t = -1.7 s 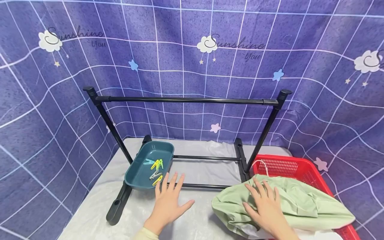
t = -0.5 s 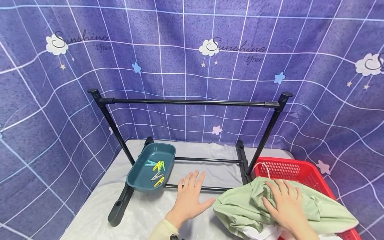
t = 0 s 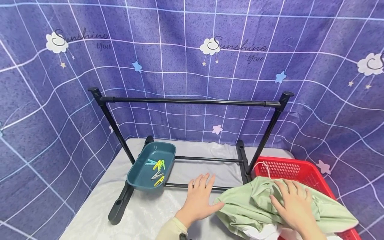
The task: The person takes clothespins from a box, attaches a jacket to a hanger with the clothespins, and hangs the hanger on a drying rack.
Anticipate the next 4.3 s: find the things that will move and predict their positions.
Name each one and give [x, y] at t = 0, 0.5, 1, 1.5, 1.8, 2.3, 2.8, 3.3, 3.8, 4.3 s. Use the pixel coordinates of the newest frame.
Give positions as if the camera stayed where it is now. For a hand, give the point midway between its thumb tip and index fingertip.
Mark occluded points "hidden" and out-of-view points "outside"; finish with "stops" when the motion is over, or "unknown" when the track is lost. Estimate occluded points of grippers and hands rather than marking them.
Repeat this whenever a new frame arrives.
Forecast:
left hand: [215, 188] [224, 190] [228, 192] [228, 194] [229, 194] stops
right hand: [269, 189] [275, 188] [281, 187] [288, 187] [293, 188] [292, 189] [291, 191] [290, 191] [290, 191] [294, 190]

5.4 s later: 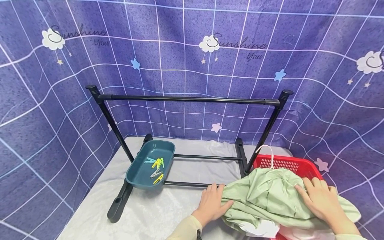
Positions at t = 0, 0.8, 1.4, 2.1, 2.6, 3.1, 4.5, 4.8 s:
left hand: [224, 194] [224, 190] [224, 187] [225, 185] [224, 183] [225, 183] [223, 181] [222, 180]
right hand: [295, 184] [298, 183] [301, 180] [306, 182] [308, 183] [309, 183] stops

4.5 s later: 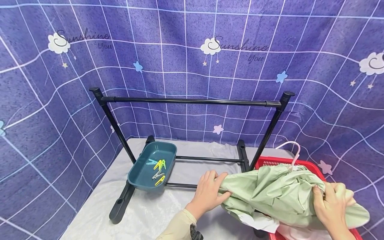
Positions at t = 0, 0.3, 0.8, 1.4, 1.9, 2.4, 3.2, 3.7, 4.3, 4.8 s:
left hand: [225, 183] [223, 182] [221, 180] [212, 177] [206, 176] [200, 173] [186, 167] [181, 165] [176, 161] [172, 161]

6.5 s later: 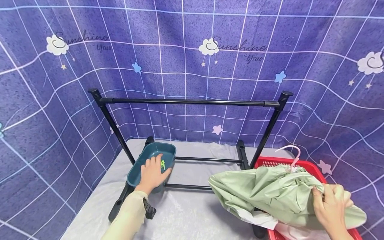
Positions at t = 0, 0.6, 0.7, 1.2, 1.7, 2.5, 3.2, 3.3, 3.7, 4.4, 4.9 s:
left hand: [162, 161] [160, 161] [160, 161] [157, 161] [155, 161] [155, 160] [153, 158] [152, 158] [153, 159] [157, 162] [159, 163]

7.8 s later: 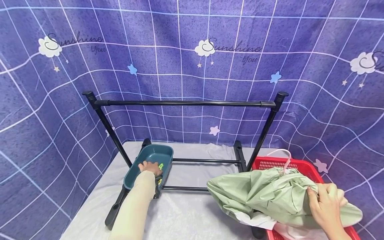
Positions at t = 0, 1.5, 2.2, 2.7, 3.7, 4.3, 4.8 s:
green clothespin: [161, 166] [160, 161] [159, 159] [159, 158] [167, 154] [175, 153] [177, 154]
left hand: [155, 168] [155, 162] [154, 159] [154, 159] [162, 156] [169, 155] [173, 155]

